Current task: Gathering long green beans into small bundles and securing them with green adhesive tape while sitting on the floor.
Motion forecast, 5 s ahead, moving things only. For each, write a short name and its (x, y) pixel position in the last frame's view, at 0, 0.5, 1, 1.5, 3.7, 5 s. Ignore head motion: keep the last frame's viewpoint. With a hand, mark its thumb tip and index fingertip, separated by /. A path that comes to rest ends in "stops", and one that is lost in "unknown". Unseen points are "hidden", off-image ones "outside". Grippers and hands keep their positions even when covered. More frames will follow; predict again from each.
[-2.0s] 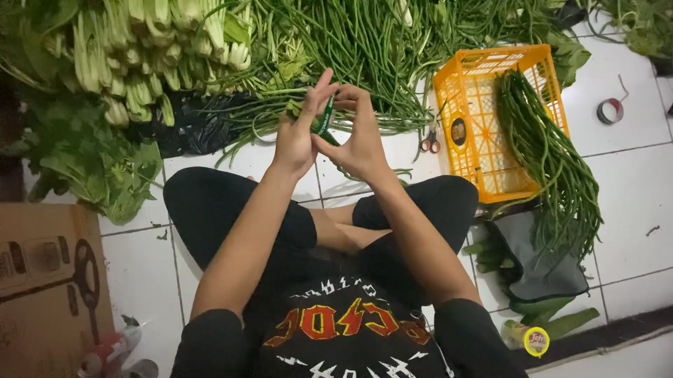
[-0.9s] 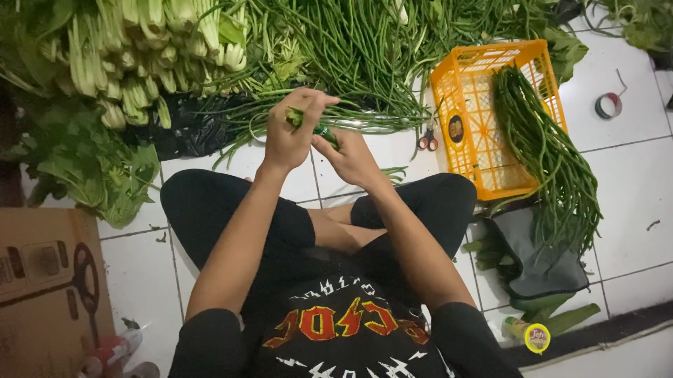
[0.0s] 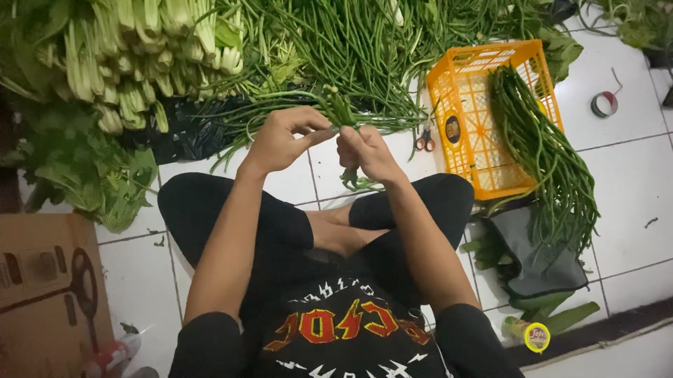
taped bundle of long green beans: (345, 128) (348, 121) (338, 119) (331, 119) hidden hidden
roll of green adhesive tape: (303, 132) (306, 130) (300, 126) (301, 128) (274, 129) (274, 129)
left hand: (330, 131)/(332, 132) (328, 129)/(326, 133) (322, 121)/(320, 123) (326, 122)/(320, 125) (314, 169)/(311, 161) (314, 173)/(310, 166)
right hand: (344, 126)/(356, 155) (353, 111)/(362, 144) (341, 113)/(345, 135) (327, 127)/(335, 138) outside (409, 151)/(405, 145)

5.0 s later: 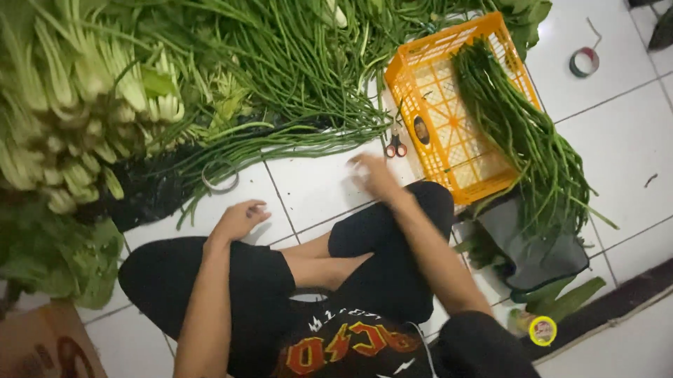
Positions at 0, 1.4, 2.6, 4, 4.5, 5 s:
roll of green adhesive tape: (220, 176) (262, 209) (251, 195) stops
loose bunch of long green beans: (289, 143) (270, 158) (235, 169) (247, 188) (234, 176) (239, 173)
left hand: (267, 217)/(265, 207) (266, 205)/(265, 199) (206, 168)/(202, 171) (214, 183)/(215, 188) (172, 168)/(192, 171) (144, 179)/(166, 182)
right hand: (361, 175)/(356, 168) (252, 177)/(244, 166) (239, 170)/(233, 169) (224, 174)/(227, 171) (235, 191)/(225, 166) (293, 172)/(288, 142)

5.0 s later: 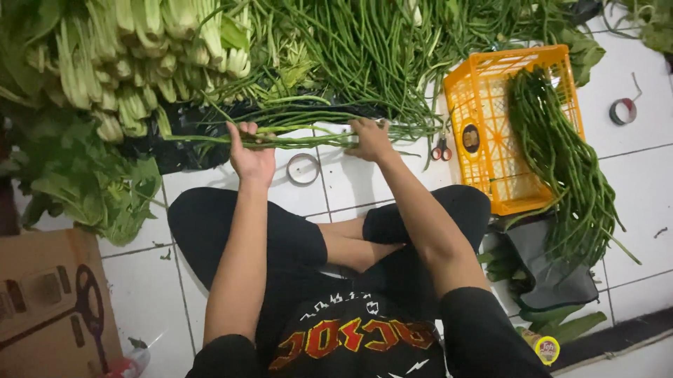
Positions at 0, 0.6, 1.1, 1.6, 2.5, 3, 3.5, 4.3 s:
loose bunch of long green beans: (300, 141) (322, 132) (328, 150) (336, 157) (353, 131) (333, 133) (317, 138) (269, 156)
left hand: (222, 123)/(240, 131) (272, 107)/(292, 115) (336, 139)/(343, 157) (341, 151)/(347, 156) (283, 112)/(295, 128) (289, 104)/(317, 111) (304, 114)/(312, 111) (222, 120)/(234, 119)
right hand: (346, 153)/(348, 122) (375, 152)/(367, 136) (328, 143)/(323, 135) (325, 153)/(325, 138) (342, 123)/(341, 112) (332, 135)/(332, 119) (315, 135)/(327, 115) (289, 153)/(294, 147)

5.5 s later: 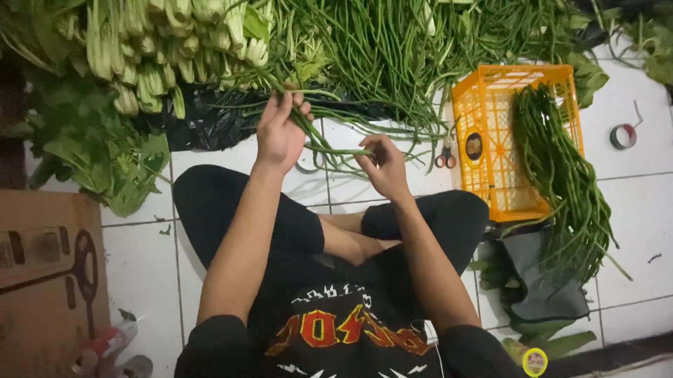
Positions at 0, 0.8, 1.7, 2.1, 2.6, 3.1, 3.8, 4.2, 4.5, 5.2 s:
loose bunch of long green beans: (310, 132) (339, 134) (340, 136) (347, 136) (340, 136) (348, 128) (353, 136) (354, 134) (346, 136) (345, 139)
left hand: (283, 92)/(290, 85) (331, 104)/(336, 100) (351, 129)/(354, 130) (344, 123)/(357, 117) (327, 106)/(338, 94) (279, 88)/(288, 82) (364, 137)/(372, 141) (361, 138)/(370, 129) (355, 123)/(365, 107) (340, 115)/(348, 90)
right hand: (356, 155)/(360, 147) (342, 136)/(348, 132) (370, 129)/(367, 114) (352, 146)/(362, 112) (334, 175)/(338, 163) (413, 164)/(415, 145) (345, 114)/(349, 103) (353, 110)/(356, 103) (353, 129)/(377, 78) (343, 158)/(339, 145)

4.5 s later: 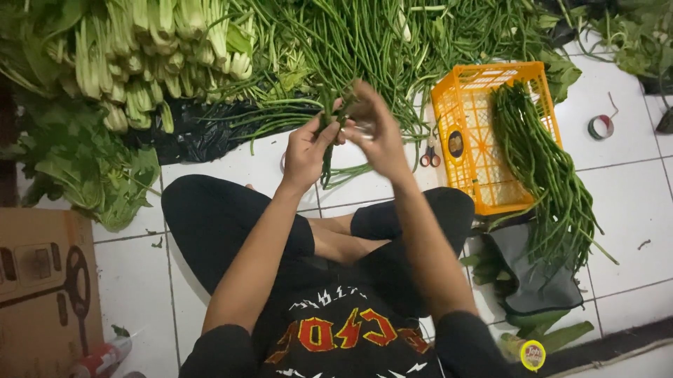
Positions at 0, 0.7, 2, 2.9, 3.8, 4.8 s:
loose bunch of long green beans: (329, 136) (329, 140) (336, 139) (327, 151) (328, 160) (331, 156)
left hand: (337, 123)/(345, 108) (322, 116)/(328, 93) (360, 136)/(355, 113) (313, 110)/(321, 123) (340, 127)/(336, 139) (289, 104)/(301, 132)
right hand: (336, 130)/(355, 80) (330, 159)/(325, 147) (347, 150)/(350, 160) (303, 222)/(302, 192) (320, 163)/(340, 144) (370, 187)/(371, 147)

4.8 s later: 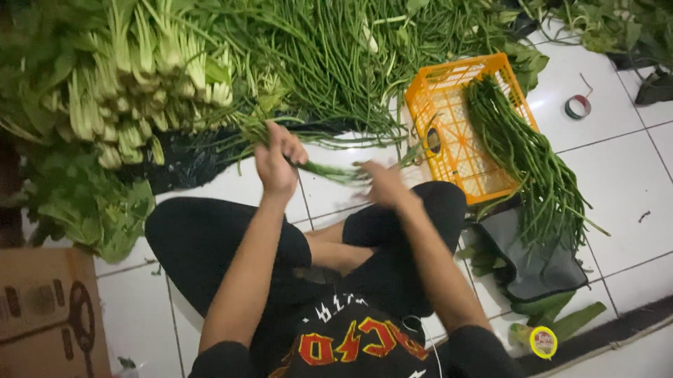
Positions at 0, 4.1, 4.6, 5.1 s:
loose bunch of long green beans: (313, 168) (355, 182) (348, 181) (355, 179)
right hand: (359, 196)/(356, 159) (352, 197)/(346, 185) (345, 196)/(340, 185) (351, 191)/(342, 181)

